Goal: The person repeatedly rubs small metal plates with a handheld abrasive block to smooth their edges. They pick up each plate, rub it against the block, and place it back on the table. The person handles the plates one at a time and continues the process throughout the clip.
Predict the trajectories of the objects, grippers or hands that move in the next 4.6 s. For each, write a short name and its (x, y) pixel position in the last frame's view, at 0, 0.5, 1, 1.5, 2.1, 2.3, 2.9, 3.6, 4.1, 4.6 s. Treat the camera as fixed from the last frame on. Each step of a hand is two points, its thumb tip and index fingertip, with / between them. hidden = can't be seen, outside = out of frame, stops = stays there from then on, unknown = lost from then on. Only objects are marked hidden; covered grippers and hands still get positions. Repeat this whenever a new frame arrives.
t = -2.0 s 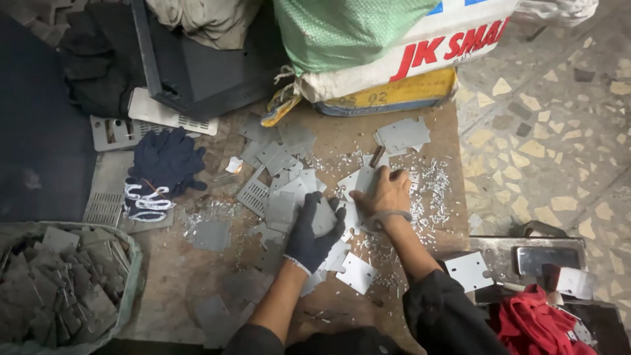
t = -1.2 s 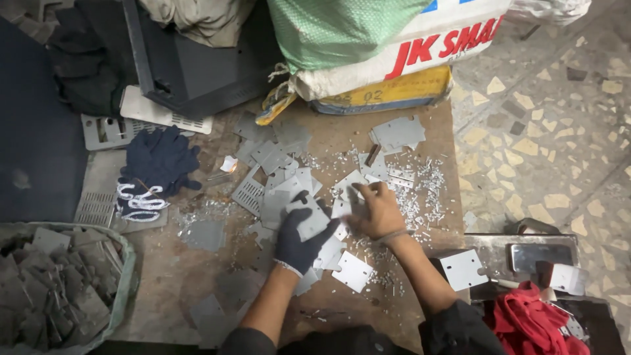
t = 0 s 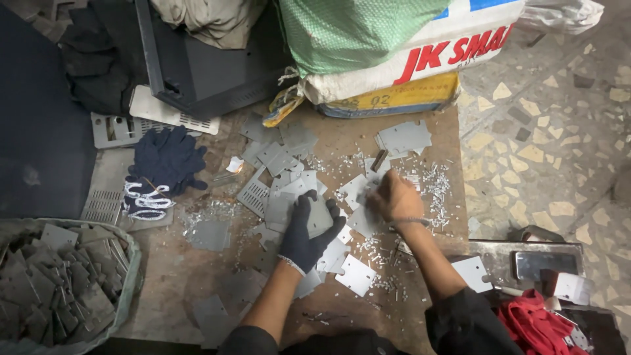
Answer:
stack of grey metal plates: (318, 217) (318, 213) (321, 218) (322, 221) (320, 216) (326, 218) (337, 228) (456, 263) (475, 278) (473, 285)
grey metal plate: (365, 219) (360, 219) (356, 207) (321, 221) hidden hidden hidden hidden hidden hidden
grey metal plate: (353, 190) (353, 190) (353, 190) (351, 193) (364, 184) (332, 211) hidden hidden hidden hidden
left hand: (302, 198)/(314, 196) (342, 225)/(336, 212) (322, 209)/(323, 193) (309, 206)/(324, 198) (308, 201)/(316, 197) (310, 200)/(326, 191) (326, 199)/(349, 199) (462, 220)/(493, 255) (454, 228)/(454, 234) (512, 253)/(494, 261)
right hand: (373, 195)/(386, 183) (360, 203)/(372, 191) (371, 202)/(373, 196) (352, 213)/(353, 172) (375, 182)/(378, 183) (351, 206)/(353, 205) (337, 261)/(337, 188) (449, 283)/(503, 235) (472, 295)/(537, 263) (516, 298)/(498, 300)

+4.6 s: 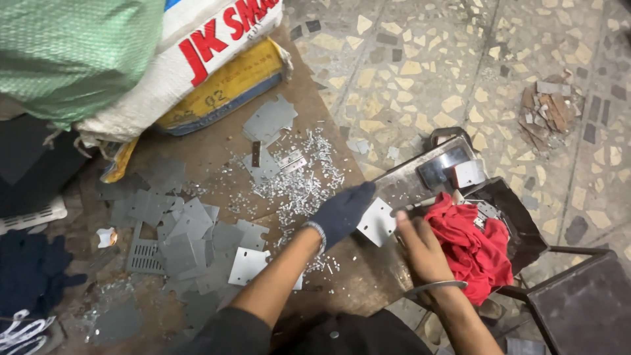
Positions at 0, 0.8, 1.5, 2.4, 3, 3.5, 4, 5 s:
stack of grey metal plates: hidden hidden hidden (144, 252) (177, 242) (148, 255) (177, 254) (157, 258)
grey metal plate: (261, 167) (261, 167) (232, 232) hidden hidden hidden hidden hidden
grey metal plate: hidden hidden hidden (224, 213) (172, 244) hidden hidden hidden
grey metal plate: hidden hidden (237, 271) (237, 271) (237, 271) (228, 249) (181, 254) (161, 257)
grey metal plate: (248, 267) (248, 267) (248, 267) (248, 267) (248, 267) (248, 267) (248, 267) (257, 253)
left hand: (371, 186)/(372, 196) (262, 195)/(275, 194) (201, 227)/(205, 208) (132, 244)/(133, 225) (156, 232)/(168, 211) (121, 243)/(128, 235) (146, 237)/(180, 219) (125, 245)/(142, 229)
right hand: (401, 217)/(400, 222) (272, 176)/(284, 156) (246, 219)/(240, 212) (231, 211)/(238, 200) (188, 255)/(179, 250) (230, 262)/(229, 230) (186, 266)/(179, 264) (254, 251)/(260, 238)

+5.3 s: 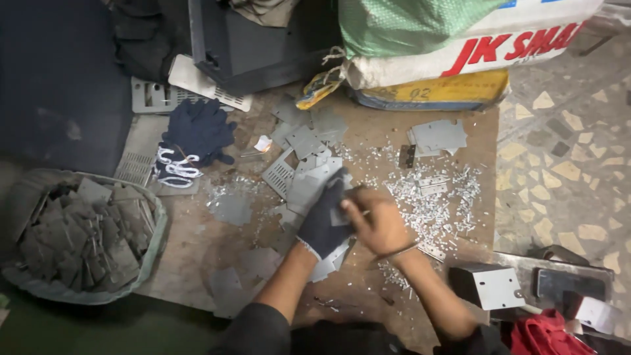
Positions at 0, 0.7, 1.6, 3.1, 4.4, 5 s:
stack of grey metal plates: (340, 202) (244, 160) (275, 179) (336, 191) (346, 201) (326, 189)
grey metal plate: hidden hidden hidden (374, 205) (388, 190) (326, 189)
left hand: (337, 185)/(346, 173) (231, 139)/(236, 135) (268, 159)/(271, 151) (352, 201)/(348, 173) (360, 198)/(353, 174) (317, 167)/(324, 161)
right hand: (357, 197)/(360, 192) (253, 312)/(231, 303) (339, 250)/(327, 222) (370, 222)/(384, 185) (405, 188)/(411, 192) (351, 246)/(357, 213)

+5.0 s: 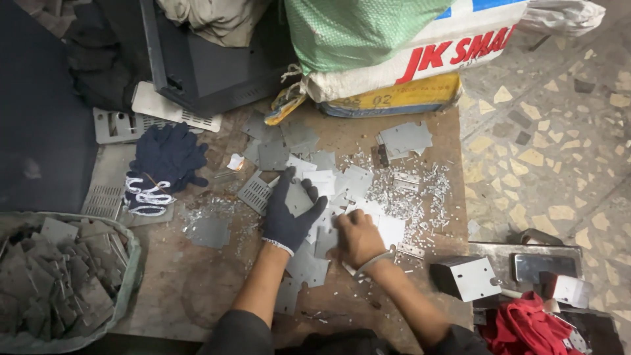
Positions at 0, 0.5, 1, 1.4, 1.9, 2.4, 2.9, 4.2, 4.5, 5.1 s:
stack of grey metal plates: (299, 199) (320, 206) (285, 197) (314, 202) (302, 200) (305, 205) (286, 200) (319, 213) stops
grey metal plate: (337, 237) (321, 205) (285, 197) hidden hidden hidden hidden hidden hidden hidden
grey metal plate: hidden hidden (329, 225) (315, 202) (302, 200) hidden hidden hidden hidden hidden
grey metal plate: hidden hidden hidden hidden (336, 221) (305, 205) hidden hidden hidden hidden
grey metal plate: hidden hidden hidden hidden hidden hidden (334, 221) (439, 161) stops
grey metal plate: hidden hidden hidden hidden hidden hidden hidden (367, 200) (375, 184) (391, 179)
left hand: (288, 178)/(294, 171) (303, 178)/(323, 175) (269, 173)/(280, 172) (300, 177)/(318, 174) (293, 177)/(299, 176) (295, 179)/(305, 177) (273, 175)/(280, 175) (324, 204)/(323, 191) (314, 193)/(322, 189) (306, 192)/(318, 187)
right hand: (330, 253)/(333, 219) (331, 184)/(332, 185) (326, 234)/(341, 212) (323, 225)/(321, 209) (345, 220)/(351, 205) (338, 195)/(337, 187) (340, 231)/(351, 219) (386, 197)/(390, 192) (398, 179)/(397, 177) (389, 190)/(388, 169)

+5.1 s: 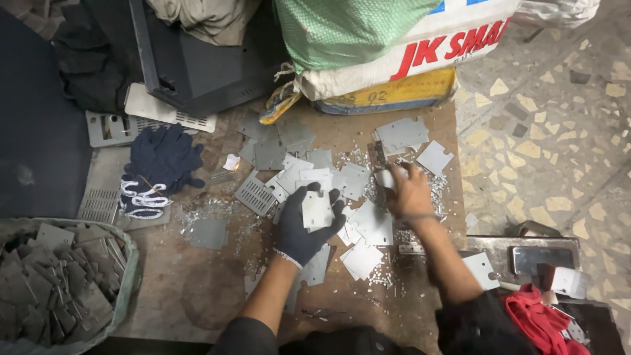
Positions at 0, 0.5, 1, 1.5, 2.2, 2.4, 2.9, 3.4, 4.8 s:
stack of grey metal plates: (317, 210) (309, 207) (323, 210) (311, 204) (330, 214) (317, 213) (333, 216) (315, 208) (335, 224)
grey metal plate: (388, 177) (408, 173) stops
grey metal plate: (373, 219) (373, 217) (344, 191) (311, 204) hidden hidden hidden hidden hidden
grey metal plate: hidden hidden hidden (381, 224) (335, 213) (350, 207) (336, 213) (315, 208) hidden
grey metal plate: (361, 259) (361, 259) (361, 259) (361, 259) (361, 259) (361, 259) (361, 259) (361, 259) (336, 224)
left hand: (304, 191)/(316, 186) (290, 183)/(306, 182) (342, 212)/(316, 178) (299, 188)/(301, 178) (334, 202)/(330, 183) (341, 221)/(335, 187) (323, 196)/(335, 183) (295, 187)/(311, 183) (322, 199)/(341, 191)
right hand: (387, 189)/(386, 167) (365, 215)/(381, 193) (362, 188)/(364, 193) (373, 239)/(374, 201) (356, 217)/(356, 215) (374, 205)/(359, 203) (356, 200)/(356, 196) (366, 227)/(376, 209) (363, 234)/(343, 230)

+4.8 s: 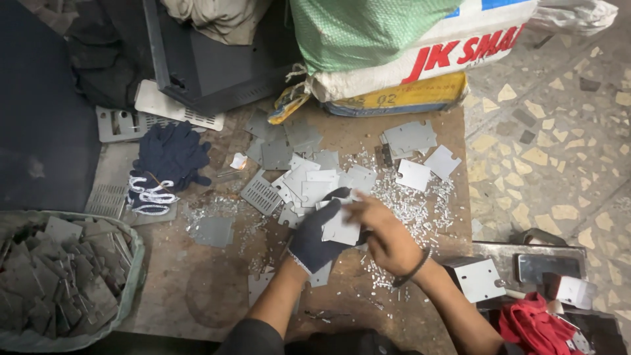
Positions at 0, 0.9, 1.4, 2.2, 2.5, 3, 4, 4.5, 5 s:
stack of grey metal plates: (340, 224) (335, 216) (311, 205) (299, 206) (307, 209) (312, 209) (332, 205) (332, 207) (332, 225)
grey metal plate: hidden hidden (353, 226) (352, 221) (351, 208) (312, 209) hidden hidden hidden
grey metal plate: (360, 180) (360, 180) (360, 180) (360, 180) (360, 180) (358, 181) (339, 206) (339, 209) hidden
left hand: (327, 198)/(346, 191) (318, 193)/(336, 186) (294, 185)/(303, 188) (286, 186)/(294, 185) (295, 189)/(302, 184) (308, 204)/(307, 184) (331, 211)/(341, 198) (315, 195)/(330, 177) (331, 211)/(342, 195)
right hand: (369, 234)/(349, 230) (352, 224)/(353, 220) (352, 237)/(360, 201) (343, 234)/(353, 199) (363, 206)/(370, 207) (355, 187)/(374, 162) (357, 214)/(354, 216) (336, 227)/(329, 252) (330, 254)/(331, 198)

